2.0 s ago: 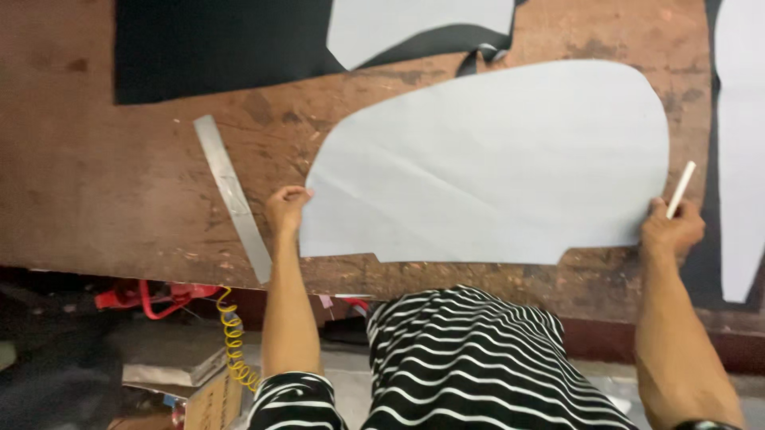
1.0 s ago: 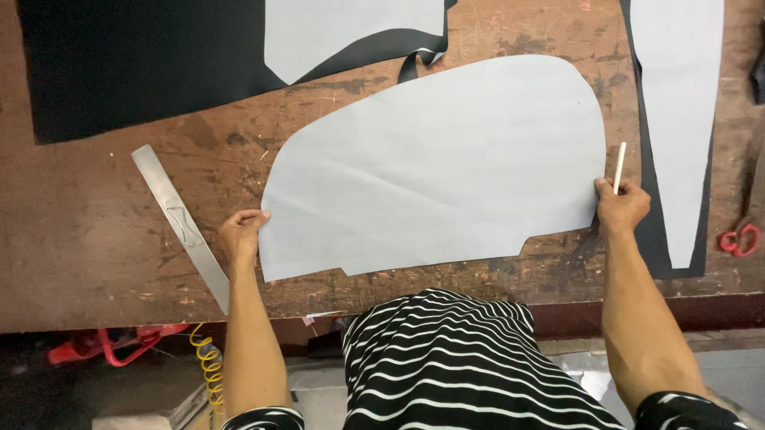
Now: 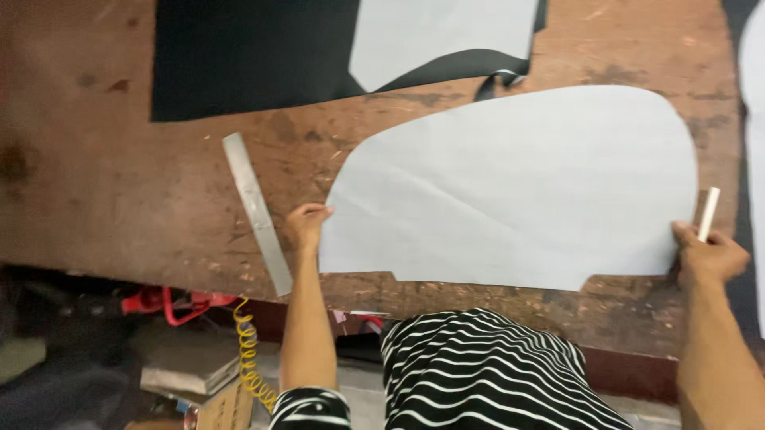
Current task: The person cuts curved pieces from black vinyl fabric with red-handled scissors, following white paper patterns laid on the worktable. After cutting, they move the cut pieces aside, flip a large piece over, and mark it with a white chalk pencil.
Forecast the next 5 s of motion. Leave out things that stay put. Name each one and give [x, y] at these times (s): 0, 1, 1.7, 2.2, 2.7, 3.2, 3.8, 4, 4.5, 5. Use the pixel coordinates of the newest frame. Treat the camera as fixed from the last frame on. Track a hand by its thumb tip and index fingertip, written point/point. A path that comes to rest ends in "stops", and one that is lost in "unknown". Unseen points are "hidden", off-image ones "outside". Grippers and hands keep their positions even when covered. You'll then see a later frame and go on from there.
white chalk pencil: [709, 215] [708, 215] [718, 226] [689, 228] [682, 232] [683, 233] [736, 231] [737, 219] [718, 214] [715, 216]
left hand: [332, 207]/[324, 205] [332, 205]/[324, 205] [577, 208]/[570, 200] [681, 195]/[657, 186] [669, 194]/[656, 188] [660, 194]/[658, 185] [660, 197]/[665, 173] stops
right hand: [674, 219]/[689, 222] [672, 216]/[688, 221] [698, 231]/[686, 236] [678, 242]/[664, 244] [671, 245]/[657, 247] [672, 247]/[657, 247] [719, 221]/[707, 221] [708, 198]/[709, 201] [693, 193]/[691, 195] [692, 194]/[694, 196]

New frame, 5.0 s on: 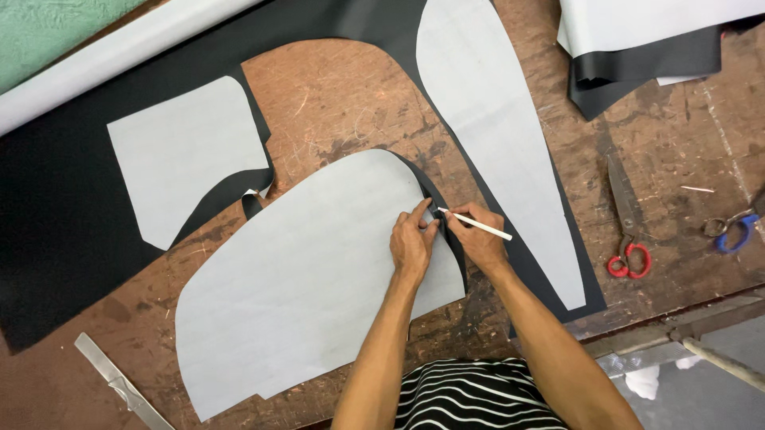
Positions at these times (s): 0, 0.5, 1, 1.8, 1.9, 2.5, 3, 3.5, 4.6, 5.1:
white chalk pencil: [476, 223] [477, 227] [485, 228] [467, 239] [475, 237] [476, 238] [470, 239] [452, 243] [496, 257] [469, 263]
large curved black vinyl piece with white backing: [320, 283] [320, 283] [321, 282] [319, 283] [318, 283] [316, 284] [317, 282] [315, 284] [309, 283] [141, 362]
left hand: [437, 225]/[428, 200] [436, 225]/[428, 200] [438, 219]/[436, 203] [429, 224]/[425, 209] [429, 224]/[426, 209] [429, 224]/[426, 209] [428, 228]/[425, 208] [426, 228]/[421, 210] [429, 221]/[424, 201] outside
right hand: [448, 214]/[455, 212] [449, 217]/[456, 215] [457, 212]/[463, 208] [448, 219]/[455, 220] [455, 215]/[462, 217] [452, 216]/[461, 218] [444, 224]/[450, 221] [430, 230]/[435, 230] [470, 241]/[475, 229] [457, 245]/[450, 235]

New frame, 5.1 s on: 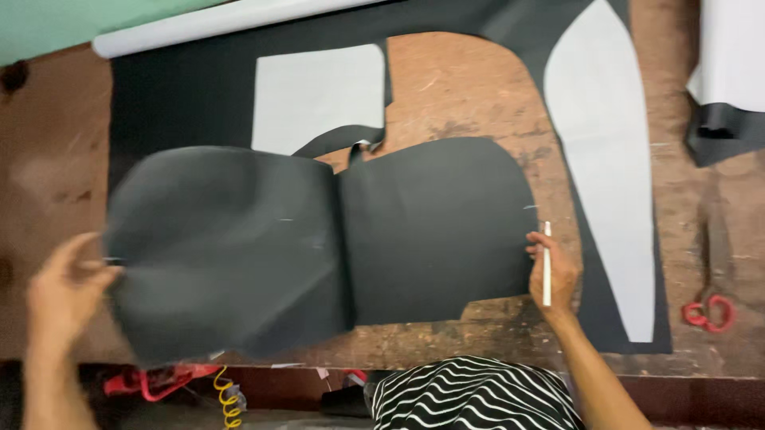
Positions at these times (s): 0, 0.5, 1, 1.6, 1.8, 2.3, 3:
white chalk pencil: [547, 264] [434, 287] [392, 279] [365, 237] [365, 243] [381, 241] [389, 230]
large curved black vinyl piece with white backing: [229, 253] [181, 285] [151, 291] stops
left hand: [114, 268]/[93, 232] [60, 299]/[48, 290] [259, 279]/[253, 265] [346, 257]/[338, 213] [342, 257]/[336, 212] [343, 258]/[336, 213] [361, 259]/[358, 210]
right hand: [541, 244]/[535, 234] [417, 271]/[419, 263] [370, 270]/[375, 264] [348, 231]/[354, 228] [347, 235]/[353, 234] [364, 229]/[369, 227] [371, 222]/[376, 219]

